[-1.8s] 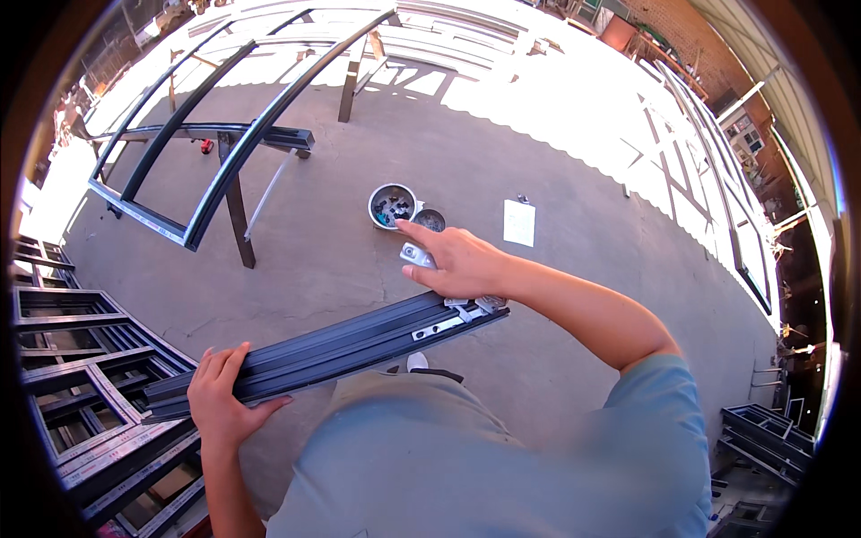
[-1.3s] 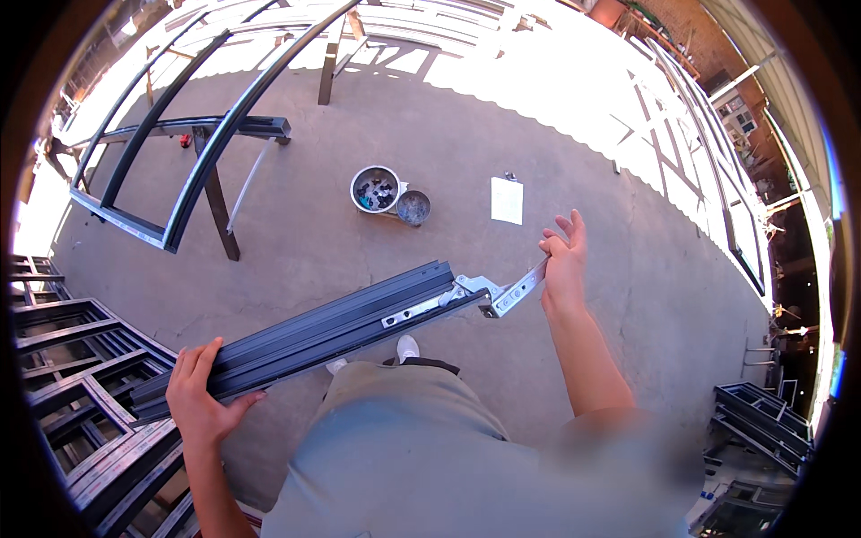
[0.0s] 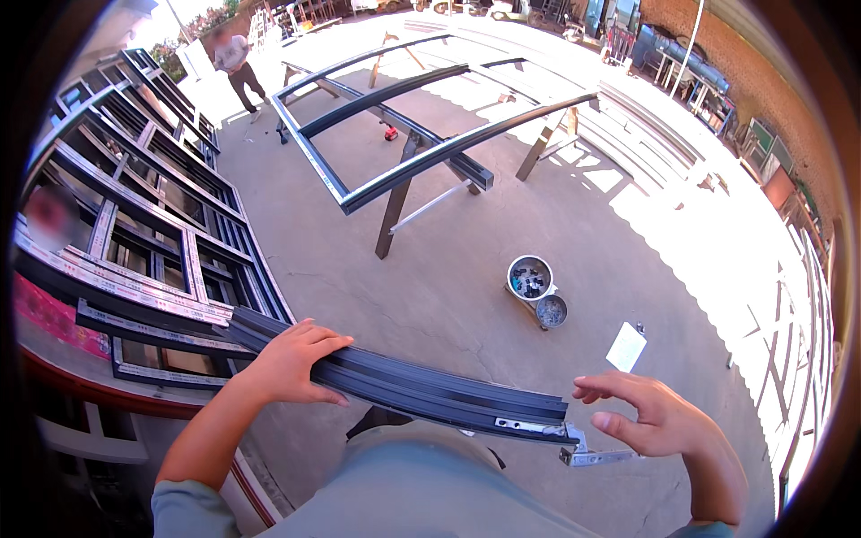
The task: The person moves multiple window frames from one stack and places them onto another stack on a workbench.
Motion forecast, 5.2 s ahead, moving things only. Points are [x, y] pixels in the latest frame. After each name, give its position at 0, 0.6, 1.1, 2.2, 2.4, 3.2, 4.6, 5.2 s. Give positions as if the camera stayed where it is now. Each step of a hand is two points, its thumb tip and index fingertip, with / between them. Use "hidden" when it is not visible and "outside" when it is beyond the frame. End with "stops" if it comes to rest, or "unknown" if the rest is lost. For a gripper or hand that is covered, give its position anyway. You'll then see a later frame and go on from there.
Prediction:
black window sash with white printed tape and hinge: [404, 383] [397, 425] [392, 458] [416, 491] [416, 493] [250, 395] [319, 83] [336, 87]
left hand: [344, 402]/[349, 340] [318, 356]/[301, 345] [320, 408]/[312, 413] [333, 410]/[332, 401] [325, 401]/[328, 382] [101, 315]/[100, 220] [251, 89]/[256, 79] [285, 83]/[290, 76]
right hand: [597, 412]/[579, 378] [498, 434]/[536, 435] [481, 468]/[489, 476] [526, 537]/[538, 535] outside outside/[681, 532] [385, 131]/[429, 127] [366, 127]/[394, 123]

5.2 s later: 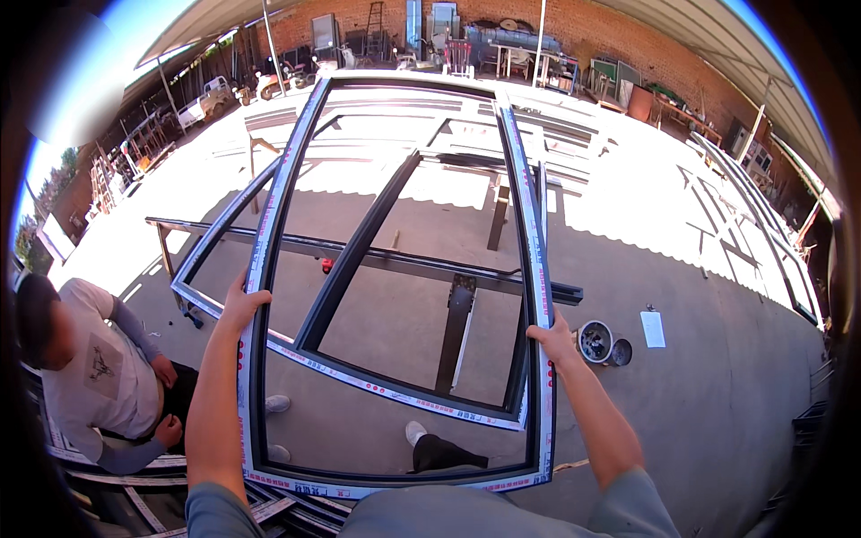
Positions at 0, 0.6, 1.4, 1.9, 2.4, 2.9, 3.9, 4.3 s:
black window sash with white printed tape and hinge: [401, 276] [357, 248] [325, 228] [323, 234] [320, 262] [316, 259] [306, 249] [308, 221]
left hand: [267, 295]/[255, 271] [262, 248]/[261, 235] [257, 227]/[259, 217] [258, 227]/[261, 218] [260, 233]/[261, 227] [257, 221]/[258, 220] [245, 221]/[246, 217] [237, 220]/[240, 209]
right hand: [527, 330]/[540, 303] [435, 281]/[454, 273] [386, 263]/[408, 257] [375, 260]/[399, 256] [378, 266]/[405, 263] [369, 260]/[394, 258] [355, 261]/[377, 257] [344, 261]/[367, 254]

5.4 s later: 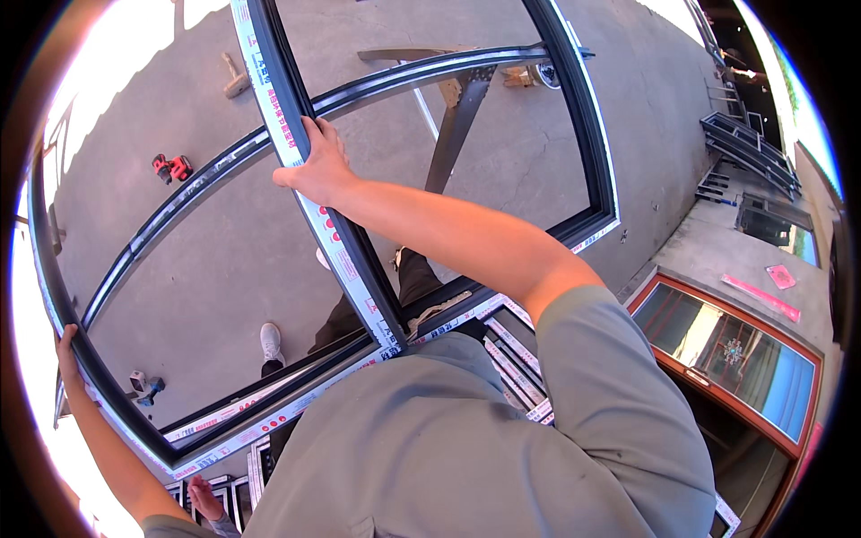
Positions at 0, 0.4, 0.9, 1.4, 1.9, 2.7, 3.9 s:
black window sash with white printed tape and hinge: [188, 229] [188, 232] [160, 180] [155, 167] [142, 149] [133, 144] [168, 162]
left hand: [71, 319]/[71, 318] [72, 319]/[70, 316] [95, 320]/[82, 298] [91, 328]/[75, 307] [80, 339]/[67, 314] [67, 359]/[54, 323] [106, 320]/[81, 304]
right hand: [281, 180]/[312, 117] [280, 179]/[309, 121] [286, 182]/[318, 123] [289, 184]/[318, 124] [285, 189]/[314, 128] [270, 194]/[301, 131] [284, 180]/[318, 122]

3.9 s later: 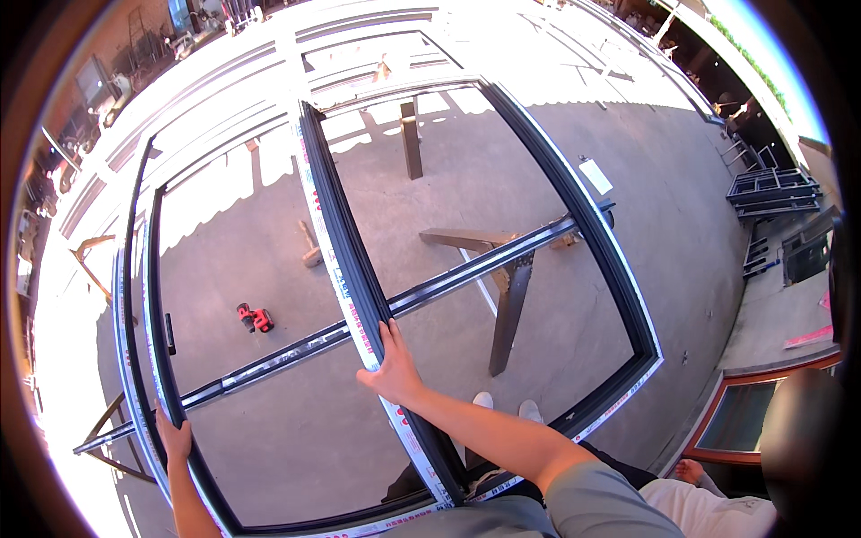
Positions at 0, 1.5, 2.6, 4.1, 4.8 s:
black window sash with white printed tape and hinge: [262, 330] [294, 426] [283, 399] [316, 416] [316, 416]
left hand: [181, 425]/[158, 401] [357, 531]/[329, 517] [352, 528]/[331, 510] [452, 526]/[460, 503] [436, 516]/[439, 492]
right hand: [364, 369]/[389, 322] [504, 478]/[511, 460] [503, 478]/[516, 458] [554, 503]/[558, 496] outside/[528, 537]

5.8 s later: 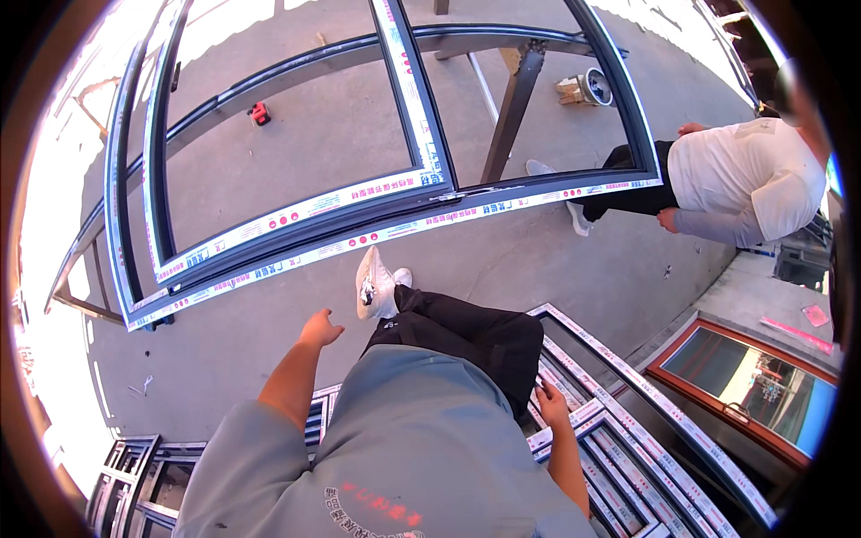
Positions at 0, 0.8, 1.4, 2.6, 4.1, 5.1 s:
small silver metal fitting: hidden [314, 283] [490, 315] [630, 272] [749, 264] hidden
left hand: [346, 327]/[332, 310] [312, 280]/[312, 279] [485, 307]/[492, 293] [630, 270]/[620, 281] [659, 185]/[647, 180] [687, 149]/[683, 151]
right hand: [538, 389]/[541, 382] [522, 392]/[529, 384] [494, 330]/[516, 302] [629, 282]/[636, 265] [755, 264]/[755, 264] [719, 199]/[716, 201]

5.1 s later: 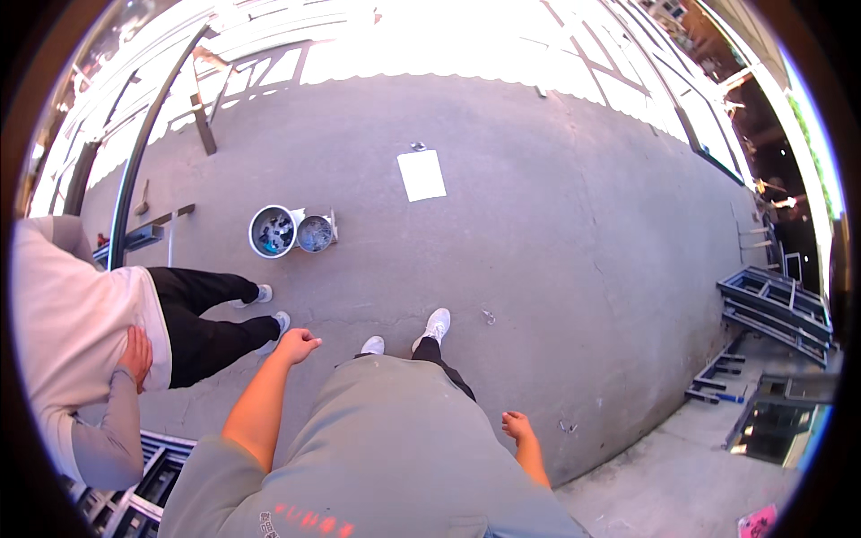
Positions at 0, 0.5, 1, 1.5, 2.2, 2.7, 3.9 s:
teal-handled screwdriver: [269, 246] [269, 246] [269, 246] [269, 246] [269, 246] [271, 249] [243, 191]
left hand: [318, 344]/[312, 348] [336, 365]/[337, 368] [280, 307]/[284, 312] [287, 277]/[285, 289] [321, 263]/[315, 286] [318, 257]/[313, 280] [247, 189]/[243, 194]
right hand: [502, 412]/[506, 410] [523, 242]/[520, 240] [423, 208]/[418, 206] [319, 176]/[321, 179] [286, 237]/[282, 235] [285, 236]/[284, 235] [247, 173]/[235, 173]

